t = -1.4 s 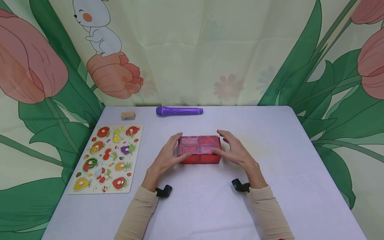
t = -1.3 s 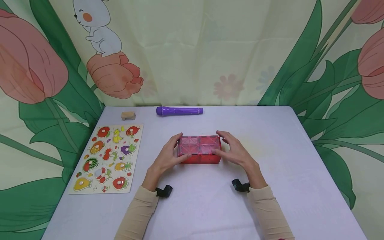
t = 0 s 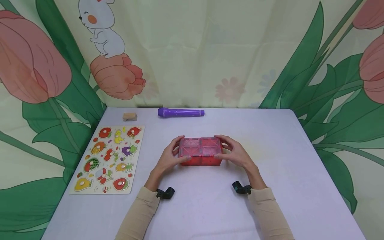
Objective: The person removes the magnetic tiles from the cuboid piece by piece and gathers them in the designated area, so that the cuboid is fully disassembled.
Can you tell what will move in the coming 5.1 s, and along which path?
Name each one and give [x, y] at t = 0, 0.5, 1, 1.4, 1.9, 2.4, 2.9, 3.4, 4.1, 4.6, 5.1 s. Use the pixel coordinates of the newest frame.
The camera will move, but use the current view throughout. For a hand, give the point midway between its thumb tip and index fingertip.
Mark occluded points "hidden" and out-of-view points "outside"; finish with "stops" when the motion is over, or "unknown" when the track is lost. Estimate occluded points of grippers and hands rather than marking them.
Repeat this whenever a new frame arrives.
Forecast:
pink square magnetic tile: [211, 147] [211, 147] [210, 147] [211, 147] [211, 146] [212, 145] [211, 145] [214, 140] [224, 124] [229, 120] [228, 120]
right hand: [217, 146] [217, 146] [217, 146] [217, 145] [217, 145] [218, 145] [218, 144] [221, 140] [232, 123] [236, 119] [237, 119]

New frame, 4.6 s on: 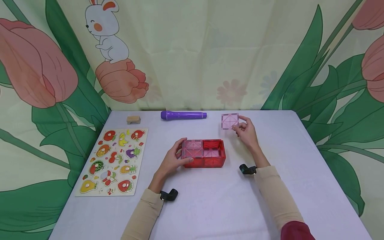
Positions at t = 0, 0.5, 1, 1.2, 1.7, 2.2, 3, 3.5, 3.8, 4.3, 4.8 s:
right hand: [238, 120] [239, 121] [239, 118] [239, 120] [240, 121] [242, 118] [232, 124] [226, 136] [224, 144] [225, 145] [232, 146]

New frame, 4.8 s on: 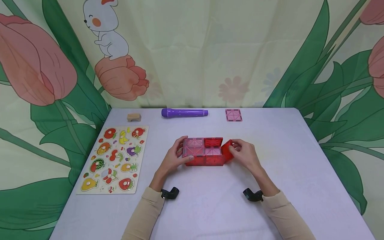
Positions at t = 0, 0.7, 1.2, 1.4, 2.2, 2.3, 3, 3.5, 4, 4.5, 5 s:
red square magnetic tile: [227, 151] [231, 153] [232, 152] [232, 151] [248, 134] [250, 132] [254, 122] [253, 118] stops
right hand: [234, 145] [238, 152] [239, 152] [241, 150] [256, 134] [258, 132] [263, 122] [263, 119] [261, 119] [260, 119] [262, 117]

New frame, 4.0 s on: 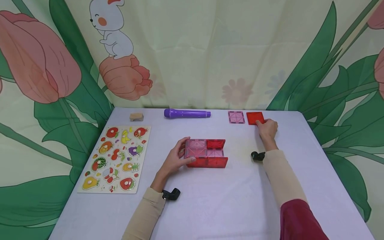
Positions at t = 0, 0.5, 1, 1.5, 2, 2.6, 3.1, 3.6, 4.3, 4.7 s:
right hand: [264, 121] [263, 122] [265, 119] [263, 119] [260, 118] [248, 127] [239, 138] [227, 153] [223, 164] [224, 164]

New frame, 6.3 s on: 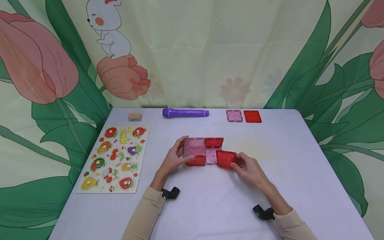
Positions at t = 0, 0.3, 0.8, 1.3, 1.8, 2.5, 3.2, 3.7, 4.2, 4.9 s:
red square magnetic tile: [226, 159] [233, 156] [248, 147] [263, 138] [273, 132] [275, 126] [274, 121] [272, 118] stops
right hand: [235, 163] [242, 159] [256, 149] [272, 140] [283, 133] [287, 128] [284, 123] [281, 121] [279, 121] [282, 117]

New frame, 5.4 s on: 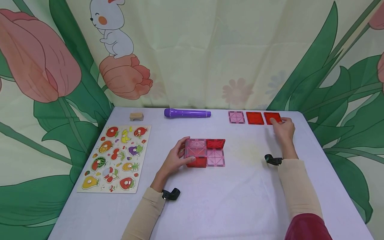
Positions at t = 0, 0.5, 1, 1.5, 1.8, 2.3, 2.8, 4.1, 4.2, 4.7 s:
red square magnetic tile: [215, 144] [215, 144] [215, 144] [215, 144] [215, 144] [215, 144] [216, 144] [216, 142] [217, 139] [225, 136]
right hand: [282, 118] [271, 117] [258, 121] [242, 128] [234, 133] [224, 142] [222, 145] [224, 141] [225, 141] [232, 137]

